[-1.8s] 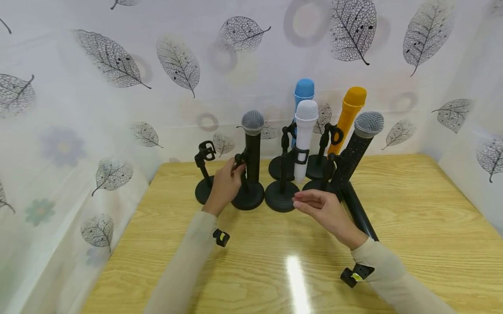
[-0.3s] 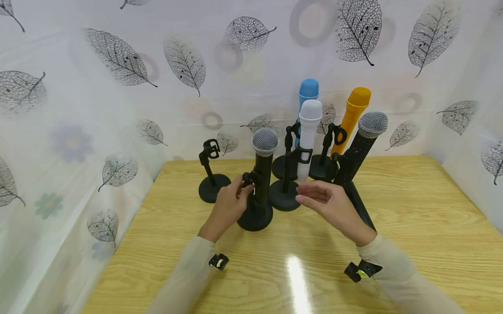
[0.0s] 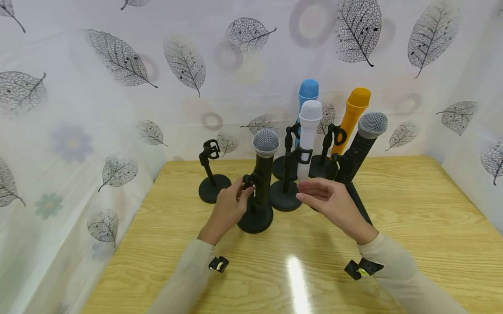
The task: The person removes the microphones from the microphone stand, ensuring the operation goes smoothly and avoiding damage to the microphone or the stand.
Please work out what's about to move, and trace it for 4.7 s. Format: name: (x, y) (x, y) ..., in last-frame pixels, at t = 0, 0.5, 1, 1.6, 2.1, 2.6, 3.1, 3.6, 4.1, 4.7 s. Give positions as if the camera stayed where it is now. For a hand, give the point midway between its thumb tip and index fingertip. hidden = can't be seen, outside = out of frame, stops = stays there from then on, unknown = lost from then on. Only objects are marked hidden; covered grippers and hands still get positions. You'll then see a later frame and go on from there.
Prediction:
black microphone with silver mesh head: (263, 169) (264, 172) (272, 180) (290, 184) (302, 188) (308, 188) (313, 188) (313, 187) (313, 187) (316, 184)
black microphone stand with ring clip: (253, 207) (253, 210) (260, 215) (274, 220) (282, 223) (287, 225) stops
left hand: (252, 190) (252, 194) (259, 198) (275, 204) (286, 206) (291, 208) (294, 209) stops
right hand: (299, 191) (299, 189) (299, 189) (296, 186) (298, 189) (303, 192) (308, 192) stops

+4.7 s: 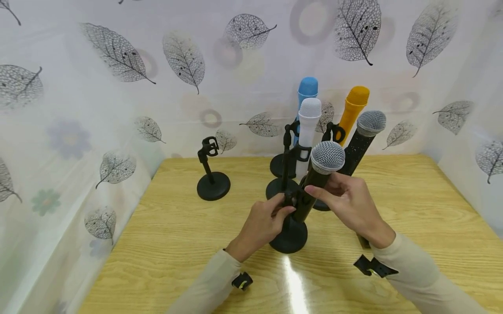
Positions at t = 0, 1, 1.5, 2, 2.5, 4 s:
black microphone with silver mesh head: (315, 181) (316, 180) (318, 177) (322, 173) (326, 170) (336, 157)
right hand: (310, 188) (311, 186) (312, 184) (315, 180) (319, 176) (329, 166)

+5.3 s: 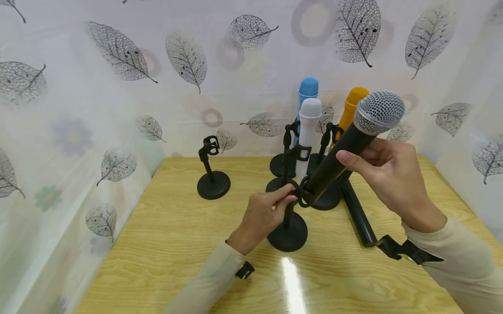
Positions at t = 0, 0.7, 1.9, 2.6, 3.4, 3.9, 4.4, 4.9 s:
black microphone with silver mesh head: (351, 146) (361, 136) (402, 136) (407, 147) (407, 160) (400, 175) (388, 193) (377, 203)
black microphone stand with ring clip: (288, 221) (288, 220) (282, 220) (251, 213) (220, 204) (208, 203) (201, 201) (200, 201)
left hand: (297, 197) (297, 197) (289, 198) (253, 191) (214, 183) (199, 181) (190, 179) (190, 179)
right hand: (341, 152) (349, 143) (386, 142) (403, 146) (407, 155) (399, 165) (384, 179) (372, 189)

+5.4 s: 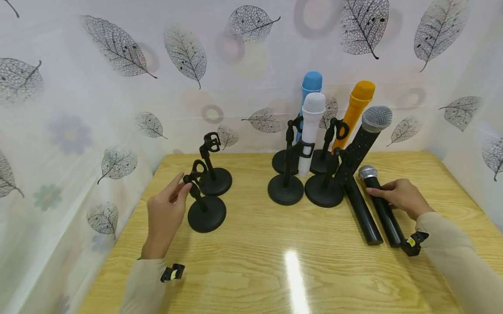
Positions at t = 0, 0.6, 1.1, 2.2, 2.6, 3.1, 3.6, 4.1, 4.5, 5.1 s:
white microphone: (309, 133) (309, 133) (309, 133) (309, 133) (309, 133) (309, 133) (305, 137) (303, 144) (304, 156) (302, 167)
black microphone stand with slotted clip: (287, 174) (287, 174) (287, 174) (287, 174) (288, 175) (287, 176) (284, 179) (282, 186) (280, 199) (279, 209)
left hand: (186, 180) (202, 197) (243, 195) (286, 145) (297, 145) (296, 146) (293, 151) (292, 158) (290, 170) (289, 182)
right hand: (374, 190) (374, 191) (383, 188) (372, 189) (353, 197) (327, 208) (317, 205) (315, 193) (312, 180) (298, 170)

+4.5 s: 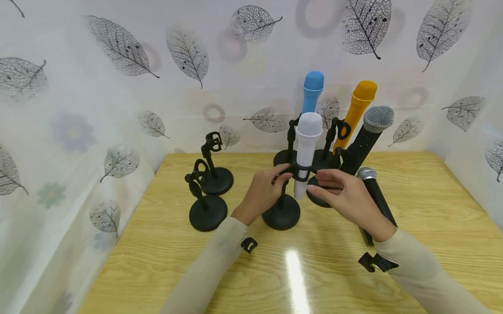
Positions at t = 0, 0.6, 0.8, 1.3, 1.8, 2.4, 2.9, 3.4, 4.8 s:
white microphone: (305, 156) (304, 167) (303, 168) (303, 172) (305, 172) (305, 170) (306, 167) (309, 161) (371, 101)
black microphone stand with slotted clip: (281, 198) (281, 209) (280, 211) (279, 214) stops
left hand: (291, 170) (290, 182) (291, 184) (289, 189) stops
right hand: (313, 180) (299, 169) (297, 169) (297, 173) (299, 174) (298, 173) (300, 169) (302, 164) (357, 104)

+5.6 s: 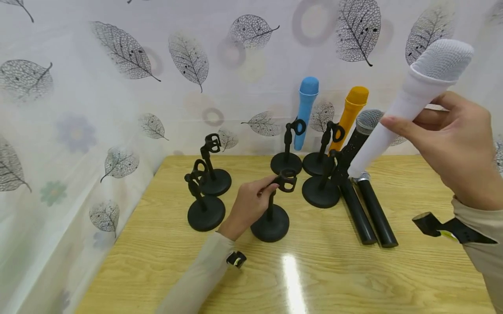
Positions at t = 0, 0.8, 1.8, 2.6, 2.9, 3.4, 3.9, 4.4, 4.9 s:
white microphone: (407, 106) (427, 125) (411, 167) (400, 195) (396, 201) (393, 207) stops
black microphone stand with slotted clip: (270, 207) (264, 195) (256, 176) (255, 168) (254, 167) (253, 165) stops
left hand: (279, 182) (269, 171) (258, 152) (257, 144) (256, 141) (253, 140) (253, 139) (250, 153) (266, 173)
right hand: (396, 109) (420, 119) (409, 156) (398, 180) (392, 186) (390, 193) (389, 194) (391, 192) (395, 181)

